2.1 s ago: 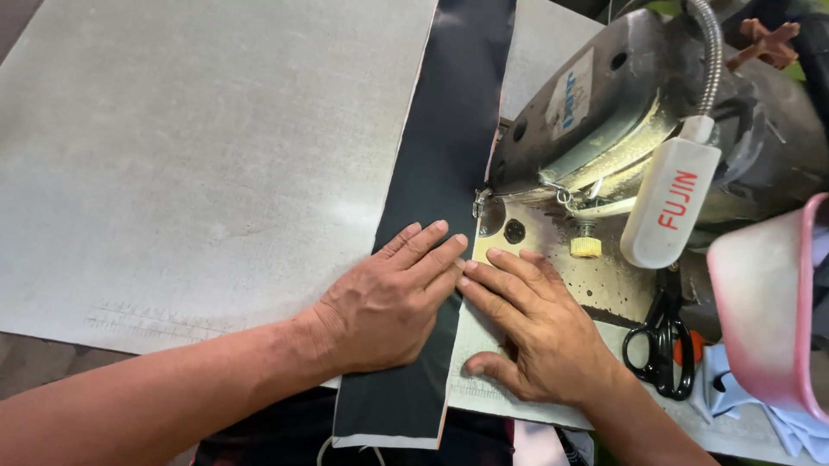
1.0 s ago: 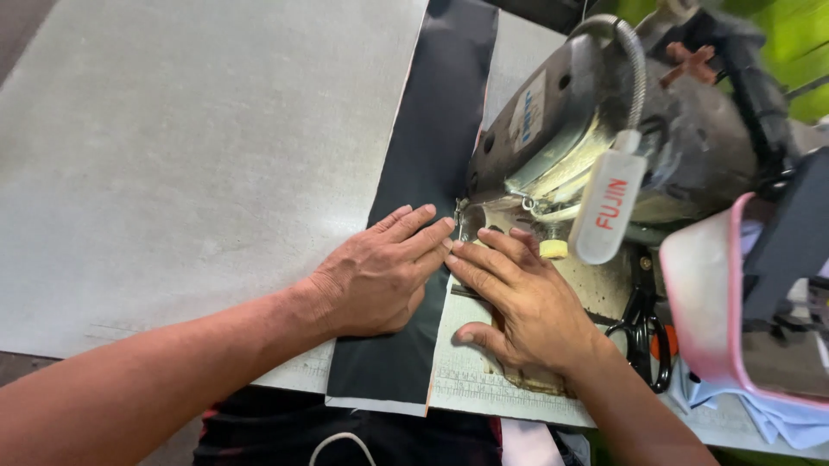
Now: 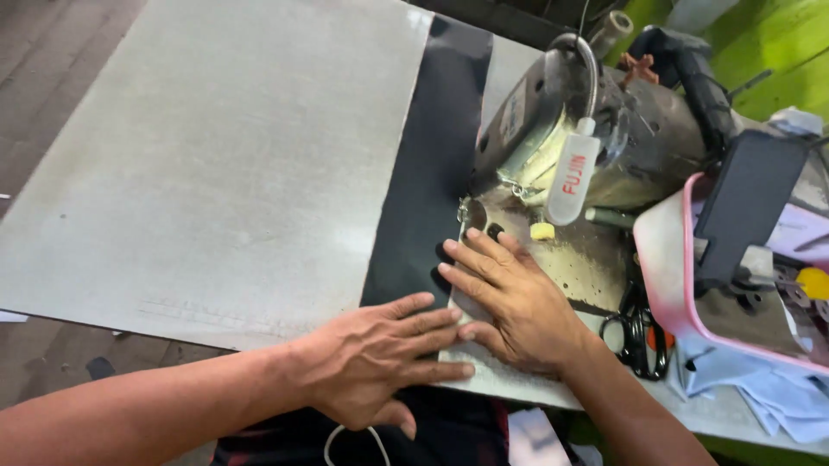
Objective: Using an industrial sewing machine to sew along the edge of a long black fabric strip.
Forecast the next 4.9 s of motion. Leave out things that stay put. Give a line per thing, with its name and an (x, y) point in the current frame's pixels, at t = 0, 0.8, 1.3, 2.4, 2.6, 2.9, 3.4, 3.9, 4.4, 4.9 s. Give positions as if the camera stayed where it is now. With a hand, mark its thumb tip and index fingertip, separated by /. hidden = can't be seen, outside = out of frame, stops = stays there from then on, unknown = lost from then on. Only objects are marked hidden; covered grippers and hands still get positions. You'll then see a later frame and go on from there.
long black fabric strip: (431, 168) (424, 153) (428, 143) (432, 145) (427, 150) (427, 152) (422, 154) (435, 163) (431, 153) (431, 146)
left hand: (425, 434)/(477, 365) (398, 422)/(466, 371) (441, 267)/(452, 248) (430, 280)/(450, 227) (435, 272)/(451, 223) (437, 265)/(453, 218) (447, 363)/(458, 279) (436, 432)/(455, 350) (441, 325)/(456, 309) (436, 305)/(450, 258)
right hand: (461, 329)/(445, 267) (461, 318)/(444, 256) (460, 324)/(437, 270) (463, 311)/(450, 250) (461, 303)/(451, 246) (461, 297)/(452, 239) (467, 352)/(455, 283) (466, 370)/(450, 303) (464, 347)/(453, 283) (461, 342)/(453, 275)

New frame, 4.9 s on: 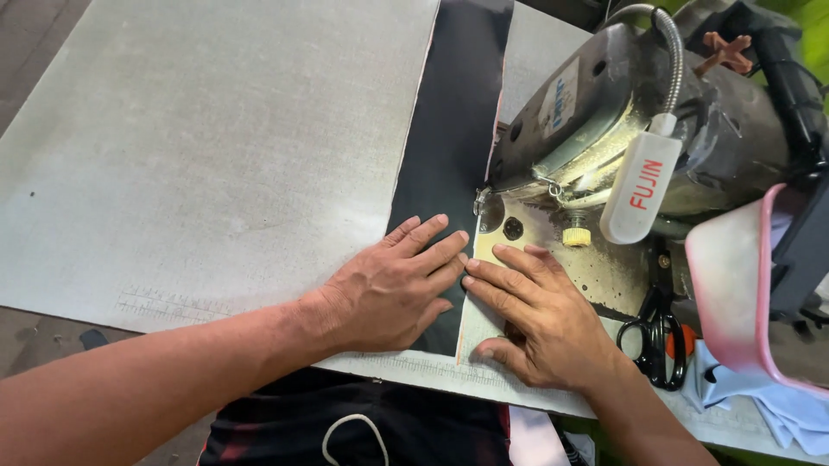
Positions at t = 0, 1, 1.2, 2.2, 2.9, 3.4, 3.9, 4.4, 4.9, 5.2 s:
long black fabric strip: (451, 132) (458, 118) (458, 125) (458, 119) (460, 132) (466, 129) (463, 124) (454, 129) (464, 121) (456, 111)
left hand: (447, 308)/(465, 257) (449, 269)/(469, 226) (453, 274)/(472, 228) (444, 291)/(462, 253) (448, 316)/(467, 266) (444, 305)/(464, 258) (445, 288)/(465, 247) (436, 294)/(460, 248) (454, 381)/(463, 289) (441, 368)/(458, 300)
right hand: (473, 352)/(468, 277) (475, 317)/(471, 248) (480, 313)/(475, 246) (474, 347)/(466, 271) (480, 345)/(473, 279) (482, 335)/(469, 270) (481, 319)/(471, 258) (477, 320)/(468, 258) (492, 326)/(481, 265) (474, 327)/(469, 260)

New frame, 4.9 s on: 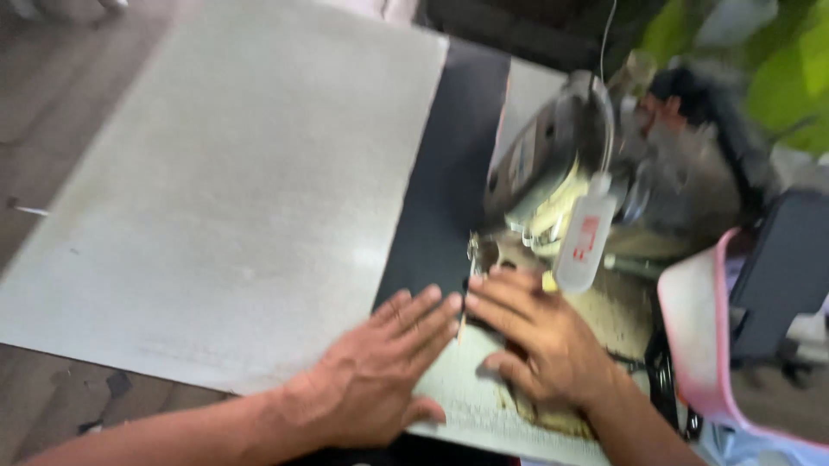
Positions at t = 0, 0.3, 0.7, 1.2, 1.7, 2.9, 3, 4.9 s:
left hand: (451, 418)/(458, 323) (438, 404)/(454, 335) (441, 320)/(459, 270) (437, 327)/(461, 272) (437, 351)/(460, 287) (427, 337)/(458, 279) (427, 337)/(459, 280) (427, 344)/(459, 284)
right hand: (484, 360)/(472, 299) (468, 361)/(462, 295) (469, 361)/(463, 296) (472, 364)/(464, 300) (474, 366)/(465, 302) (470, 338)/(462, 290) (470, 338)/(462, 290) unknown

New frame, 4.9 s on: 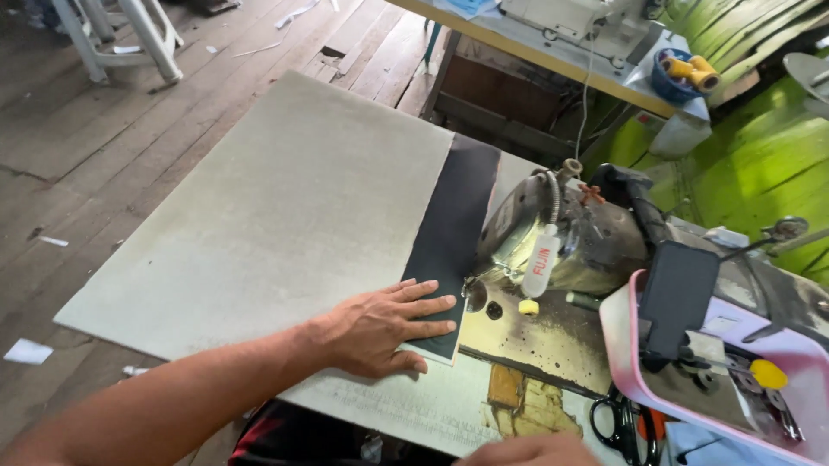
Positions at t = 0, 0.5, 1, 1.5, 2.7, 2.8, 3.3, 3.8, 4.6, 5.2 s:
long black fabric strip: (452, 230) (464, 201) (444, 229) (452, 232) (448, 224) (448, 220) (459, 222) (452, 224) stops
left hand: (431, 374)/(457, 328) (423, 366)/(452, 339) (425, 371)/(452, 324) (430, 424)/(450, 353) (427, 334)/(451, 318) (430, 337)/(452, 316) (439, 334)/(459, 307) (428, 370)/(450, 327) (430, 377)/(456, 324) (421, 360)/(454, 327)

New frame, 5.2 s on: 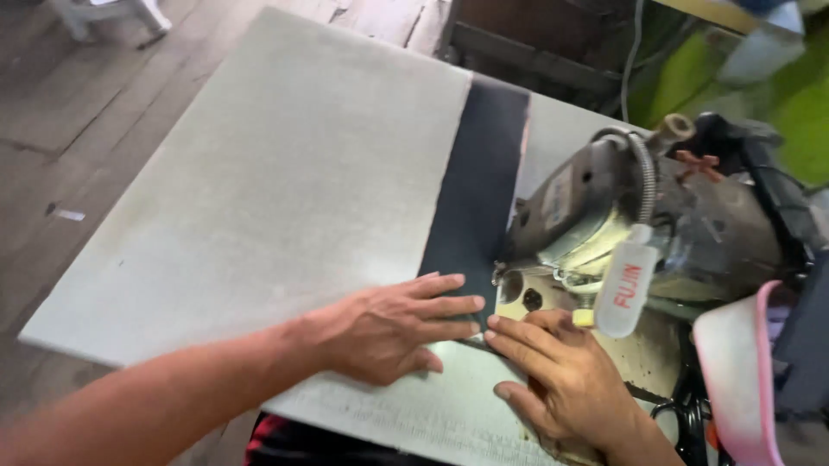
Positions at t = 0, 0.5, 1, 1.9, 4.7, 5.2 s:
long black fabric strip: (475, 192) (486, 189) (485, 182) (485, 185) (313, 183) (333, 247)
left hand: (443, 361)/(482, 320) (449, 394)/(490, 324) (447, 392)/(486, 326) (449, 377)/(489, 306) (244, 166)/(237, 137) (209, 177)/(192, 141)
right hand: (496, 382)/(491, 327) (503, 381)/(495, 323) (501, 381)/(497, 327) (502, 369)/(498, 310) outside/(439, 465) unknown

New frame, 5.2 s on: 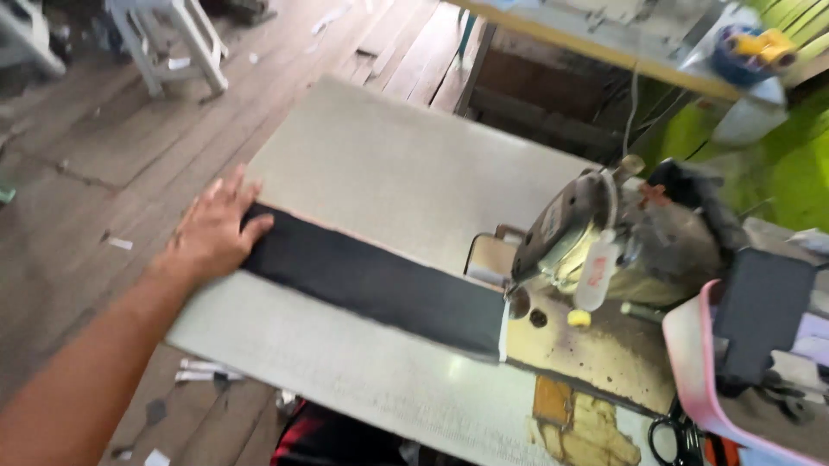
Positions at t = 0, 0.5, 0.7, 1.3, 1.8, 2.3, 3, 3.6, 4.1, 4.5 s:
long black fabric strip: (365, 280) (376, 288) (334, 269) (354, 276) (357, 284) (353, 278) stops
left hand: (272, 217)/(260, 189) (379, 273)/(388, 225) (436, 332)/(452, 285) (264, 214)/(260, 179) (259, 220)/(250, 178) (263, 218)/(253, 177) (260, 214)/(252, 176) stops

